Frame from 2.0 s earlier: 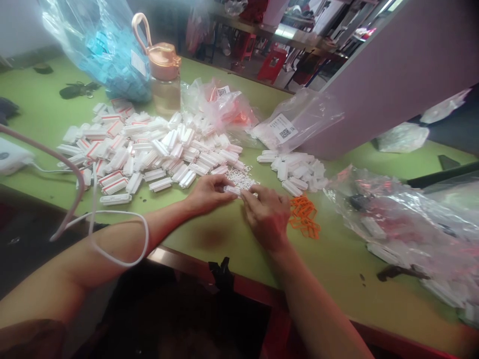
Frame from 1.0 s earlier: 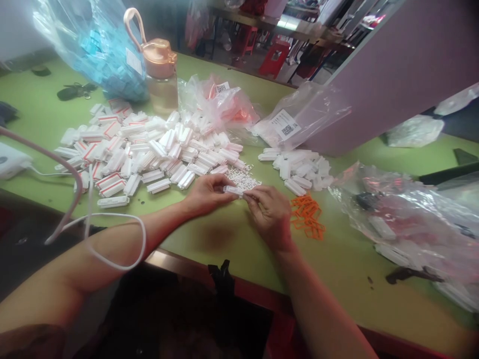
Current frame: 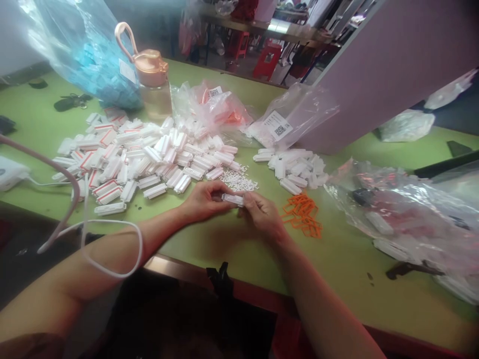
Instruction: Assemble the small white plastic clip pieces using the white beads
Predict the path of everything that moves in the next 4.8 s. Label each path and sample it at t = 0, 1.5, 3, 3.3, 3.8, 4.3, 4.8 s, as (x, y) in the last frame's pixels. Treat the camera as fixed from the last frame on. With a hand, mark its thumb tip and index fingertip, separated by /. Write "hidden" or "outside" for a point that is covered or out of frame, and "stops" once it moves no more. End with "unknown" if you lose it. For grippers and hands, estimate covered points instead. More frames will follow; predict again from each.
white plastic clip piece: (290, 186) (290, 186) (256, 182) (231, 190) (235, 192) (232, 199) (228, 187)
left hand: (237, 205)/(234, 197) (236, 200)/(231, 184) (234, 204)/(234, 181) (233, 202)/(232, 183) (228, 188)/(234, 188) (233, 219)/(242, 184) (232, 203)/(231, 172)
right hand: (242, 193)/(233, 201) (237, 194)/(235, 188) (266, 172)/(260, 161) (238, 187)/(238, 178) (244, 188)/(243, 183) (240, 188)/(231, 187) (231, 194)/(226, 180)

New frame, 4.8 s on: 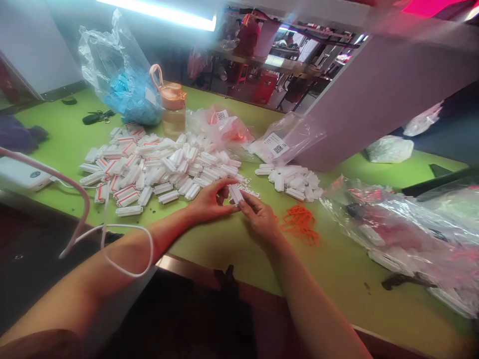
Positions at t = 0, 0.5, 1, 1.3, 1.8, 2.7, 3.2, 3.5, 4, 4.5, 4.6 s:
white plastic clip piece: (237, 194) (235, 195) (238, 205) (233, 204) (232, 200) (232, 204) (230, 200) (231, 199) (232, 202) stops
left hand: (238, 209)/(238, 183) (232, 189)/(236, 183) (239, 199)/(239, 200) (237, 211)/(237, 202) (237, 207)/(233, 199) (237, 212)/(233, 204) (235, 206)/(230, 198) (236, 205)/(228, 198) (235, 208)/(230, 199) (238, 212)/(233, 204) (238, 212)/(233, 204)
right hand: (238, 201)/(233, 190) (236, 208)/(236, 192) (235, 206)/(241, 206) (266, 194)/(262, 203) (262, 211)/(261, 215) (244, 202)/(243, 206) (241, 206)/(235, 204) (264, 199)/(260, 203) (259, 205)/(258, 209) (243, 204)/(243, 206) (242, 204)/(242, 207)

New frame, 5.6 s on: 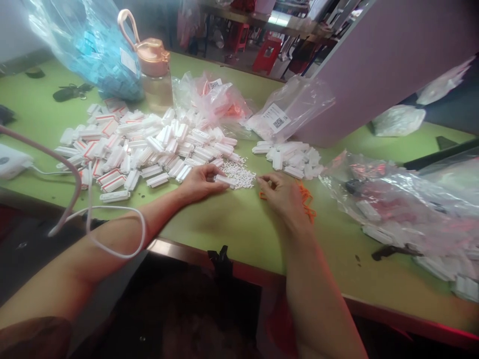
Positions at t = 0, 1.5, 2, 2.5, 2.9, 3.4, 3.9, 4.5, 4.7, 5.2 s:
right hand: (259, 178)/(256, 181) (234, 184)/(232, 186) (255, 180)/(252, 185) (250, 184)/(250, 190) (236, 182)/(236, 187) (233, 184)/(230, 184) (255, 180)/(252, 182) (245, 182)/(245, 183) (236, 184)/(236, 186) (232, 185)/(227, 186)

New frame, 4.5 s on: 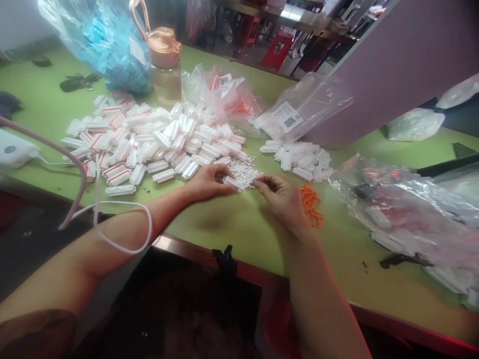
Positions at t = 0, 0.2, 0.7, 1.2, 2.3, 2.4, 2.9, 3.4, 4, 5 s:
left hand: (238, 190)/(232, 181) (240, 194)/(234, 184) (237, 188)/(233, 181) (236, 182)/(227, 172) (235, 184)/(229, 176) (236, 186)/(230, 176) (240, 196)/(236, 186) (238, 191)/(231, 179) (236, 188)/(230, 177) (240, 193)/(232, 183)
right hand: (253, 182)/(253, 183) (243, 183)/(243, 185) (239, 184)/(233, 184) (250, 185)/(247, 187) (250, 190)/(249, 194) (251, 183)/(251, 188) (242, 184)/(241, 189) (237, 184)/(232, 185) (240, 184)/(235, 178) (248, 182)/(246, 185)

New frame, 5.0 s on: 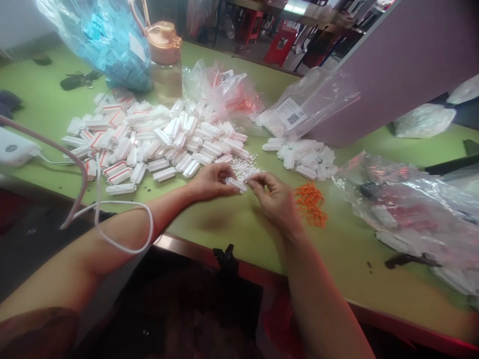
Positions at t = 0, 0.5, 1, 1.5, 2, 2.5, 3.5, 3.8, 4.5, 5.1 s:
white plastic clip piece: (236, 183) (234, 185) (230, 179) (232, 173) (236, 178) (234, 185) (232, 171) (235, 176) (234, 184) (231, 181)
left hand: (242, 192)/(234, 181) (240, 195)/(235, 184) (238, 187)/(231, 176) (238, 180)/(227, 170) (240, 186)/(230, 174) (241, 194)/(235, 182) (238, 178)/(228, 168) (239, 183)/(230, 172) (239, 195)/(236, 179) (240, 191)/(236, 178)
right hand: (250, 181)/(249, 183) (241, 183)/(240, 186) (242, 184)/(236, 180) (247, 183)/(246, 188) (251, 179)/(251, 183) (240, 183)/(239, 186) (243, 187)/(243, 188) (249, 179)/(248, 184) (240, 179)/(241, 186) (239, 183)/(235, 182)

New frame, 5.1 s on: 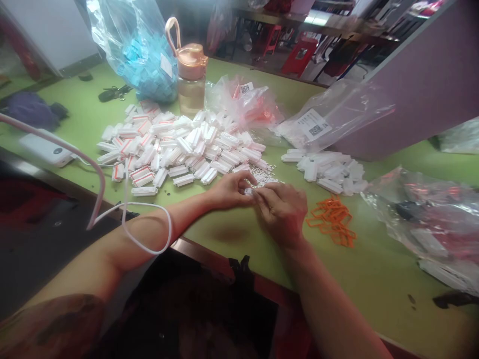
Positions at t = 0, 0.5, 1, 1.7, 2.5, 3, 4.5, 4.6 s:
white plastic clip piece: (250, 190) (255, 188) (250, 189) (253, 187) (253, 187) (250, 181) (253, 186) (253, 185)
left hand: (259, 201)/(255, 188) (259, 196)/(251, 181) (257, 198)/(253, 185) (257, 194)/(252, 186) (259, 194)/(254, 186) (259, 188)/(250, 179) (260, 194)/(255, 187) (259, 193)/(254, 186)
right hand: (259, 193)/(254, 191) (270, 191)/(259, 181) (261, 191)/(253, 187) (275, 192)/(273, 197) (267, 187)/(264, 193) (265, 189)/(258, 187) stops

